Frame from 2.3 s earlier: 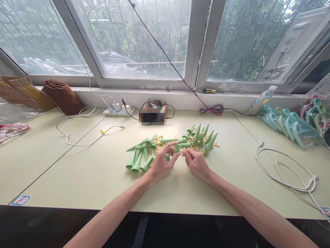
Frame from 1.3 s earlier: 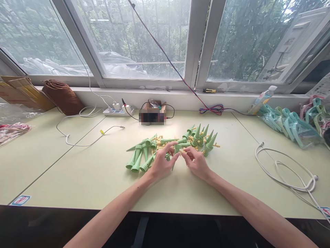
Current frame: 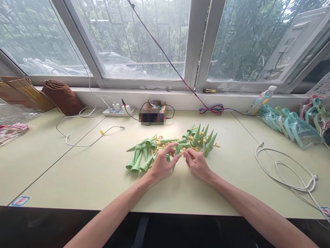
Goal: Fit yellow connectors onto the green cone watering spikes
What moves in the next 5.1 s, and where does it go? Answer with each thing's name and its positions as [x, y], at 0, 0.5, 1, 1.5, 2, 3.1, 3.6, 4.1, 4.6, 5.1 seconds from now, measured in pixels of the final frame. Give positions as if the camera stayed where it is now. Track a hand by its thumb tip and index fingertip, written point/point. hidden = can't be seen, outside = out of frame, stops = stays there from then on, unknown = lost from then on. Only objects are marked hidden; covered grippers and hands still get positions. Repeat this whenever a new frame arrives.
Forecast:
green cone watering spike: [176, 155] [176, 154] [174, 153] [179, 139] [201, 116] [200, 124] stops
left hand: [179, 155]/[179, 145] [179, 155]/[180, 144] [178, 153]/[179, 149] [179, 141]/[180, 140] [203, 115]/[200, 116] [202, 126]/[199, 128] [188, 132]/[192, 131] [188, 134]/[191, 133] [184, 133]/[188, 133] [188, 148]/[187, 147]
right hand: [184, 152]/[187, 161] [185, 150]/[186, 159] [184, 150]/[184, 162] [181, 153]/[179, 164] [181, 153]/[179, 162] [181, 153]/[179, 163] [181, 154]/[178, 163] [180, 154]/[179, 163] [180, 155]/[179, 164] [175, 166]/[182, 173]

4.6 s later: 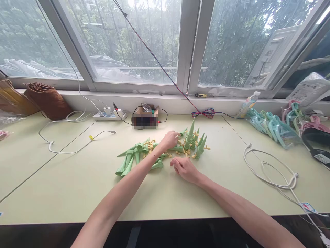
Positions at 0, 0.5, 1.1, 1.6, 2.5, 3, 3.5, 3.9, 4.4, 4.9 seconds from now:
green cone watering spike: [177, 149] [176, 150] [167, 143] [165, 142] [159, 144] [158, 145] [158, 146] [157, 145] [155, 143] [146, 138]
left hand: [177, 137]/[181, 137] [181, 152]/[180, 151] [174, 146]/[174, 141] [172, 156]/[174, 151] [167, 153]/[169, 153] [167, 154]/[170, 154] [168, 155]/[170, 155] [167, 154]/[169, 154] [166, 152]/[168, 152] [159, 145]/[160, 144]
right hand: [173, 159]/[172, 169] [168, 171]/[174, 178] [177, 157]/[179, 165] [180, 153]/[178, 151] [176, 163]/[179, 155] [175, 163]/[184, 151] [171, 165]/[179, 154] [172, 160]/[170, 154] [179, 152]/[180, 149] [183, 151]/[181, 149]

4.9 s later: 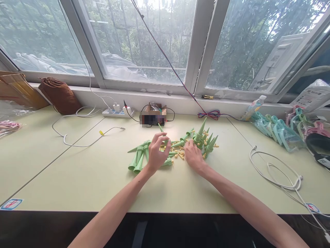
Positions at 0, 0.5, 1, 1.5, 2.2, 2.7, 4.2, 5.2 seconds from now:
green cone watering spike: [163, 134] [163, 134] [165, 135] [166, 137] [175, 141] [177, 141] [181, 143] [183, 145]
yellow connector: hidden hidden hidden hidden [183, 157] [186, 150] stops
left hand: [170, 142]/[171, 141] [170, 142]/[171, 141] [171, 143]/[172, 143] [172, 145]/[173, 144] [178, 150]/[178, 140] [179, 148]/[180, 144] [180, 147]/[182, 141] [181, 150]/[185, 143]
right hand: [190, 149]/[187, 148] [191, 152]/[185, 150] [190, 153]/[184, 147] [187, 151]/[182, 147] [184, 157]/[185, 162] [188, 152]/[187, 155] stops

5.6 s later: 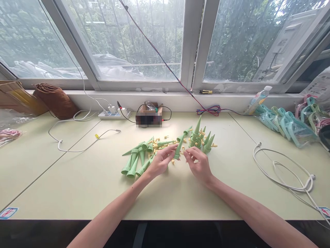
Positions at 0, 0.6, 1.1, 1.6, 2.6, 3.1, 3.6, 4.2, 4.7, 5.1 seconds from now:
green cone watering spike: [179, 147] [180, 150] [181, 152] [181, 151] [178, 151] [175, 153] [175, 155] [174, 157] [183, 149] [182, 150]
yellow connector: [183, 153] [183, 154] [183, 156] [183, 156] [181, 158] [180, 159] [180, 159] [179, 161] [183, 159] [183, 160]
green cone spike with yellow connector: [209, 144] [209, 144] [209, 144] [209, 144] [209, 144] [212, 164] [204, 152] stops
left hand: [177, 153]/[181, 145] [178, 154]/[183, 147] [177, 156]/[183, 149] [176, 153]/[182, 149] [177, 155]/[181, 147] [218, 184]/[216, 172] [190, 150]/[192, 156] [182, 136]/[179, 146] [178, 153]/[181, 152] [179, 153]/[181, 156]
right hand: [186, 153]/[183, 157] [186, 153]/[185, 156] [184, 152]/[186, 158] [183, 152]/[187, 159] [180, 155]/[183, 159] [178, 154]/[181, 158] [175, 164]/[181, 166] [178, 158]/[182, 163] [183, 154]/[187, 160] [183, 156]/[189, 163]

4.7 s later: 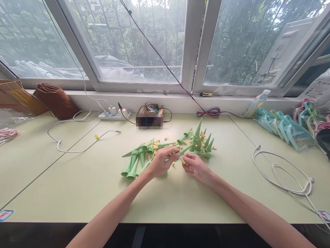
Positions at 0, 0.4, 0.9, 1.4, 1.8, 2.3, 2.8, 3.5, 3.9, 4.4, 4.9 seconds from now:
left hand: [179, 155]/[181, 154] [179, 155]/[182, 158] [181, 158]/[179, 163] [180, 158]/[178, 164] [180, 158]/[184, 159] [181, 158]/[181, 161] [181, 159]/[176, 165] [181, 159]/[181, 161] [181, 158]/[186, 155] [181, 159]/[186, 156] [180, 159]/[185, 159]
right hand: [183, 156]/[187, 162] [183, 158]/[189, 165] [182, 160]/[189, 167] [181, 162]/[188, 170] [184, 158]/[190, 166] [183, 159]/[188, 166] [181, 163]/[184, 171] [183, 158]/[188, 167] [185, 157]/[190, 163] [184, 158]/[189, 163] [183, 156]/[186, 164]

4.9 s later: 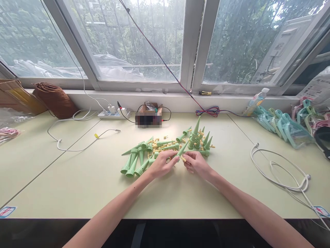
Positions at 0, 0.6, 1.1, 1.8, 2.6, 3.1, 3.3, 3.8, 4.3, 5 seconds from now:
left hand: [179, 157]/[184, 157] [181, 159]/[177, 164] [180, 160]/[183, 157] [181, 160]/[186, 155] [181, 161]/[182, 162] [182, 159]/[175, 167] [182, 159]/[176, 166] [182, 161]/[186, 156] [181, 161]/[185, 158] [181, 160]/[179, 167]

